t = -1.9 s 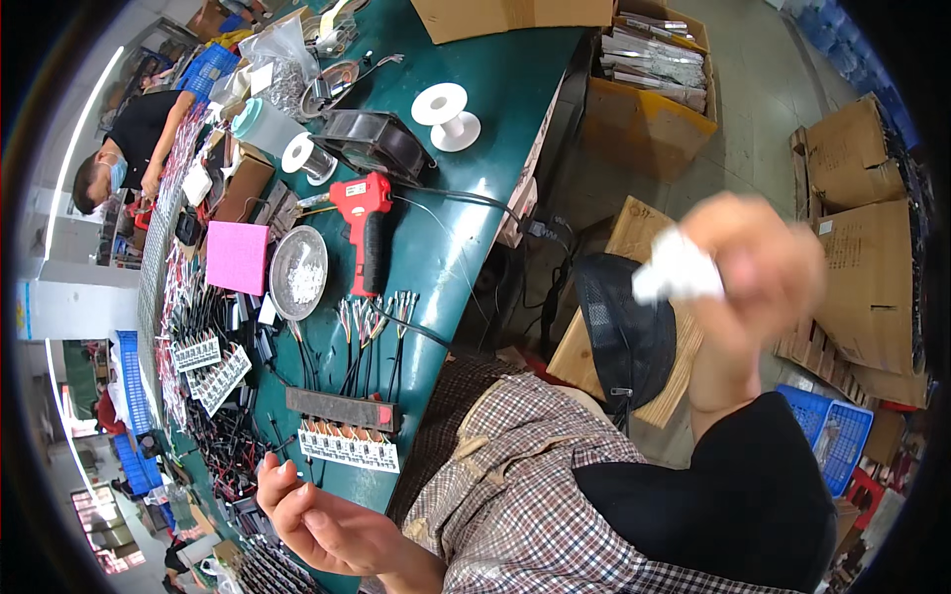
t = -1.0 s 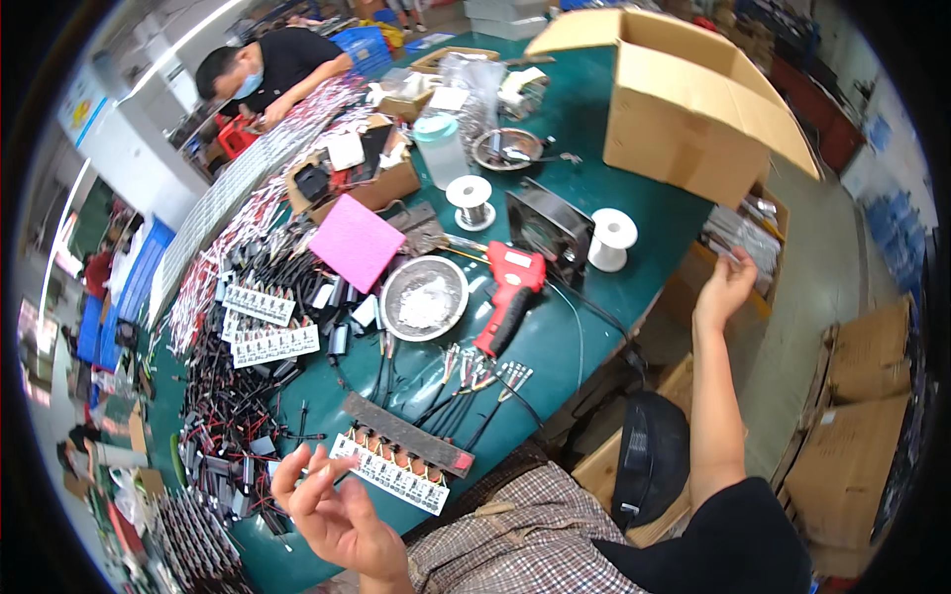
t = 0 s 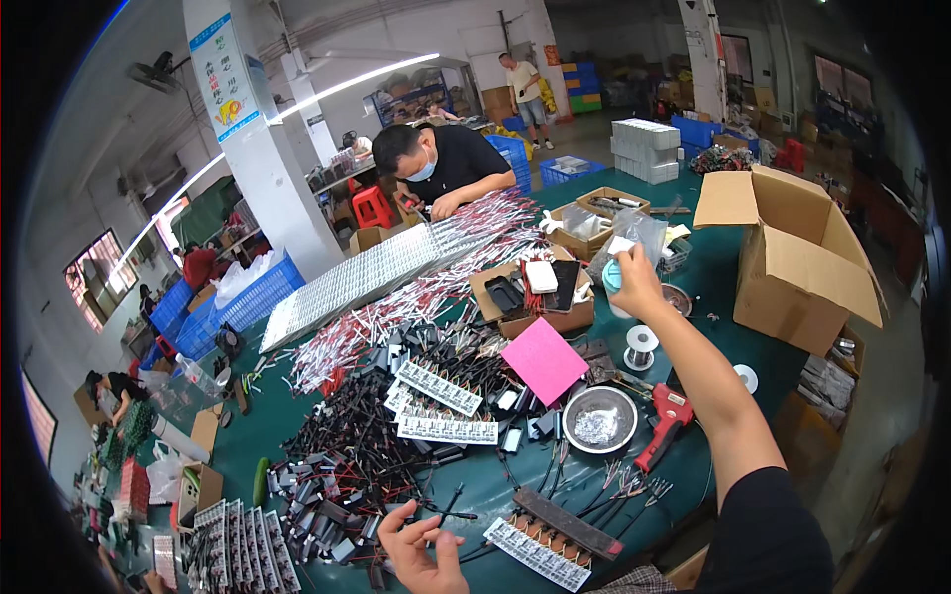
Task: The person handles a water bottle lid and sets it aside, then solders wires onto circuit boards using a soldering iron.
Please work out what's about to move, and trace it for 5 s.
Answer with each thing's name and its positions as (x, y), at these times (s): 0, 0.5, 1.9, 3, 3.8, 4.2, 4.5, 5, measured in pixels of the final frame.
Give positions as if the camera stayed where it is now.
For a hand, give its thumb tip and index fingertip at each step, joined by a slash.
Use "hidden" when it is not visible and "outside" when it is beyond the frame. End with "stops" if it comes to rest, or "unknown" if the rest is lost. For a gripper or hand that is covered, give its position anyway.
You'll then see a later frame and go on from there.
water bottle with teal lid: (618, 285) (520, 495) outside outside outside outside outside outside
left hand: (445, 532)/(417, 509) (568, 529)/(467, 460) outside unknown
right hand: (613, 296)/(617, 257) (523, 532)/(481, 461) (535, 537)/(520, 520) (545, 540)/(545, 522) (564, 538)/(543, 547) (561, 551)/(541, 552) (561, 554)/(541, 552) (562, 560)/(543, 551)

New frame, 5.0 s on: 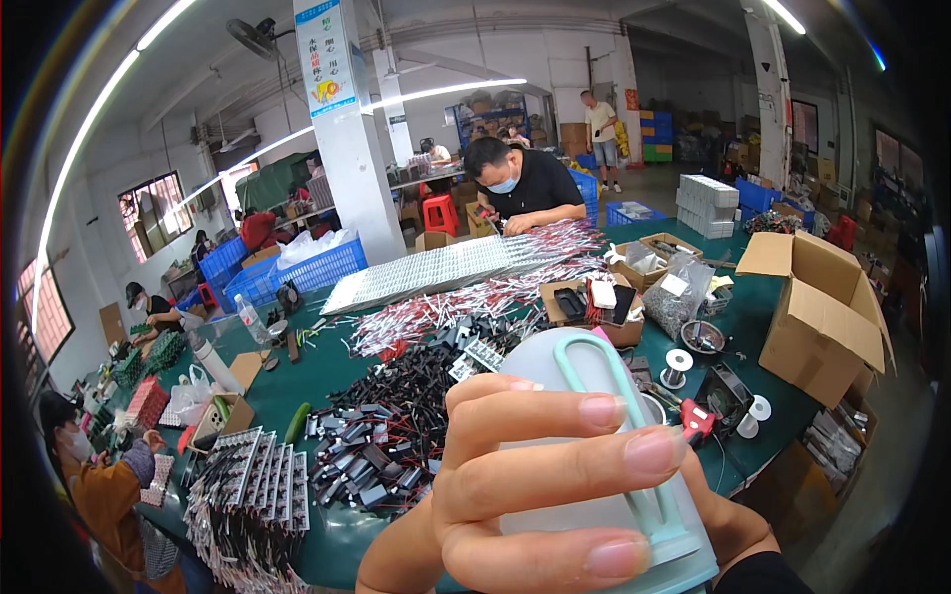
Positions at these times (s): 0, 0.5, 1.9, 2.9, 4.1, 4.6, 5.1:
water bottle with teal lid: (602, 472) (610, 473) (595, 526) (565, 472) (574, 461) (649, 317) (659, 325)
left hand: (571, 567)/(542, 557) (575, 569)/(542, 564) (616, 556)/(579, 461) (600, 507)/(549, 443) (603, 499)/(555, 429) (565, 491)/(500, 423) (493, 504)/(438, 464)
right hand: (609, 484)/(596, 472) (607, 488)/(597, 466) (674, 521)/(623, 427) (581, 502)/(570, 436) (574, 495)/(602, 398) (644, 314)/(655, 274) (651, 317)/(663, 285)

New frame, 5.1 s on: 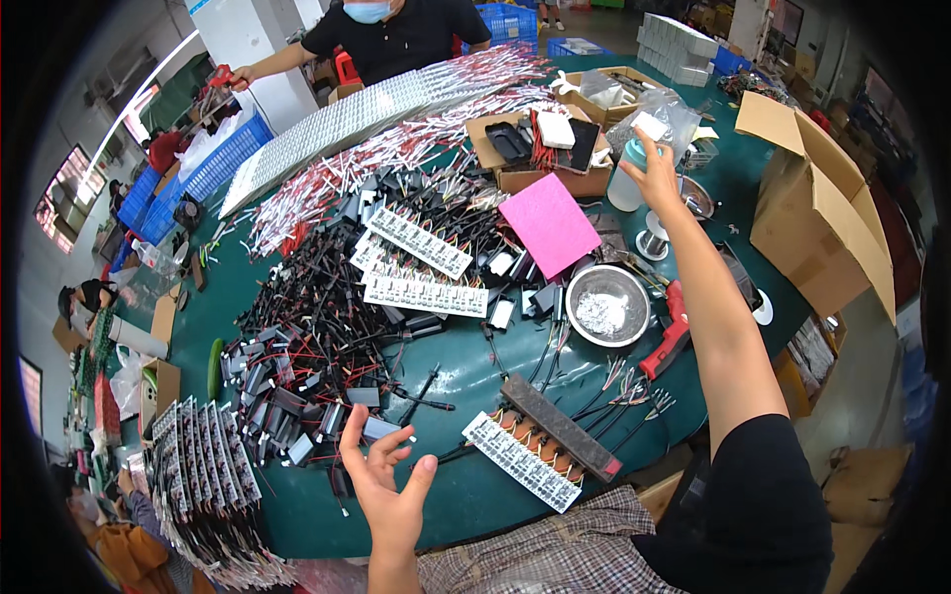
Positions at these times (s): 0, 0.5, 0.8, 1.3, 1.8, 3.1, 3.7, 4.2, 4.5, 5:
red soldering gun: (673, 319) (673, 319) (673, 319) (673, 319) (673, 319) (735, 450) (702, 481) (697, 467) (696, 464) (694, 455)
left hand: (434, 458)/(355, 409) (428, 459)/(365, 414) (428, 478)/(386, 437) outside outside outside outside (427, 466)/(419, 447) (384, 436)/(381, 427) (422, 398)/(413, 392)
right hand: (620, 163)/(636, 125) (620, 155)/(625, 120) (623, 156)/(644, 108) (683, 337)/(682, 317) (702, 341)/(692, 339) (671, 483)/(735, 391) (645, 490)/(685, 443) (645, 478)/(674, 437) (646, 477)/(672, 435) (642, 477)/(664, 430)

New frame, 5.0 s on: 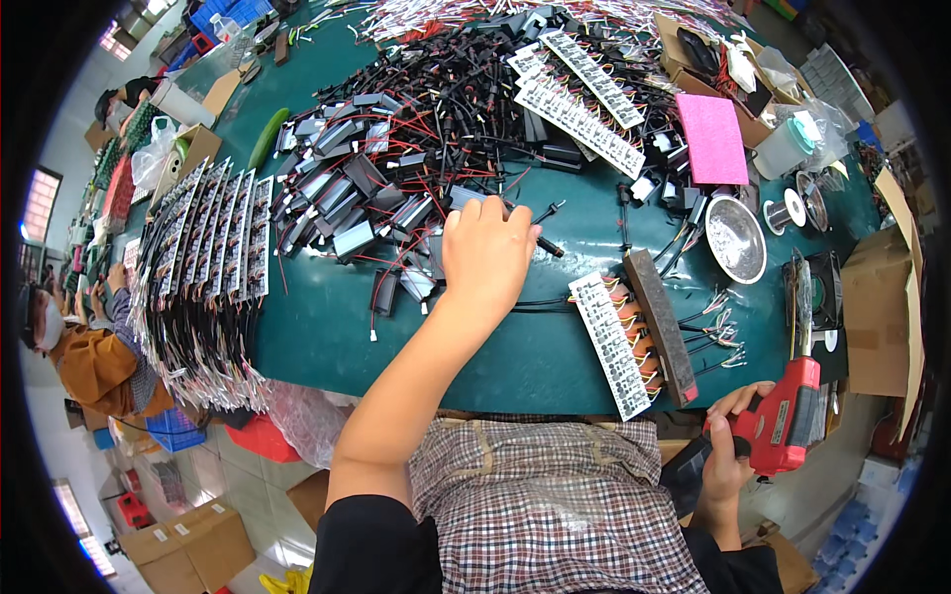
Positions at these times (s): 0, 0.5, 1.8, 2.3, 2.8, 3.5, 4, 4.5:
red soldering gun: (782, 416) (782, 413) (702, 414) (705, 416) (717, 430) (712, 428) (707, 416) (706, 415)
short black connector cable: (541, 241) (506, 229) (598, 414) (594, 417) (458, 281) (442, 286) stops
left hand: (521, 235)/(517, 223) (494, 241)/(499, 219) (602, 424)/(598, 404) (603, 424)/(595, 407) (482, 297)/(477, 278) (563, 312)/(554, 295) stops
right hand: (716, 418)/(757, 380) (716, 419)/(755, 380) (613, 428)/(654, 390) (610, 429)/(649, 389) (644, 435)/(671, 412) (655, 463)/(673, 418) (647, 453)/(667, 398) (648, 437)/(656, 421)

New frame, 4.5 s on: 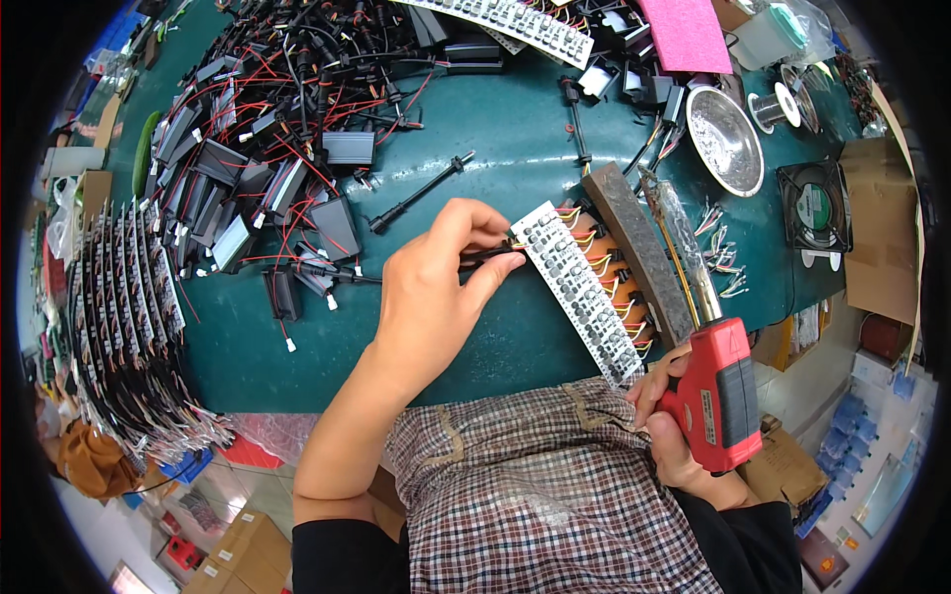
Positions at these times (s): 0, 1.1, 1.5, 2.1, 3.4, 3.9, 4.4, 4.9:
red soldering gun: (716, 394) (710, 394) (713, 408) (680, 405) (688, 413) (690, 410) (690, 400) (702, 417)
right hand: (643, 419)/(651, 393) (638, 426)/(649, 375) (635, 431)/(636, 393) (617, 428)/(620, 411) (617, 431)/(622, 415) (618, 414)/(633, 395) (616, 401)/(629, 379) (629, 427)/(631, 406)

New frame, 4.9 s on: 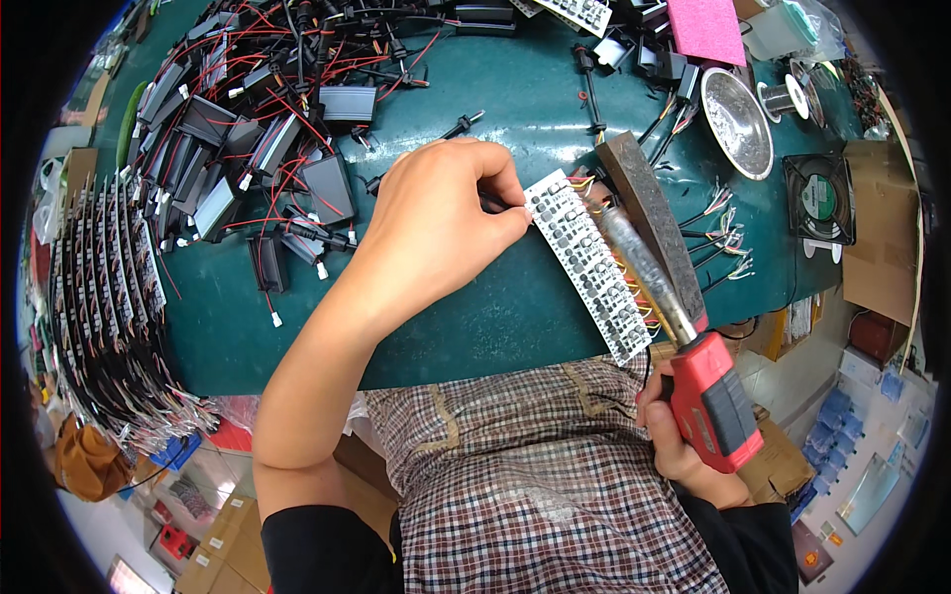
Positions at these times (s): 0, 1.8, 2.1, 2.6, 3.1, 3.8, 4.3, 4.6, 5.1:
red soldering gun: (710, 401) (706, 388) (706, 386) (712, 385) (701, 374) (699, 372) (704, 402) (689, 384) (688, 383)
black two-lead connector cable: (495, 200) hidden (498, 205) (489, 206) (485, 209) (500, 220) stops
right hand: (635, 410)/(638, 388) (634, 396)/(637, 386) (636, 393)/(637, 386) (642, 380)/(647, 379) (624, 374)/(636, 357) (623, 374)/(635, 340) (633, 420)/(633, 404) (620, 406)/(622, 387) (617, 405)/(619, 388)

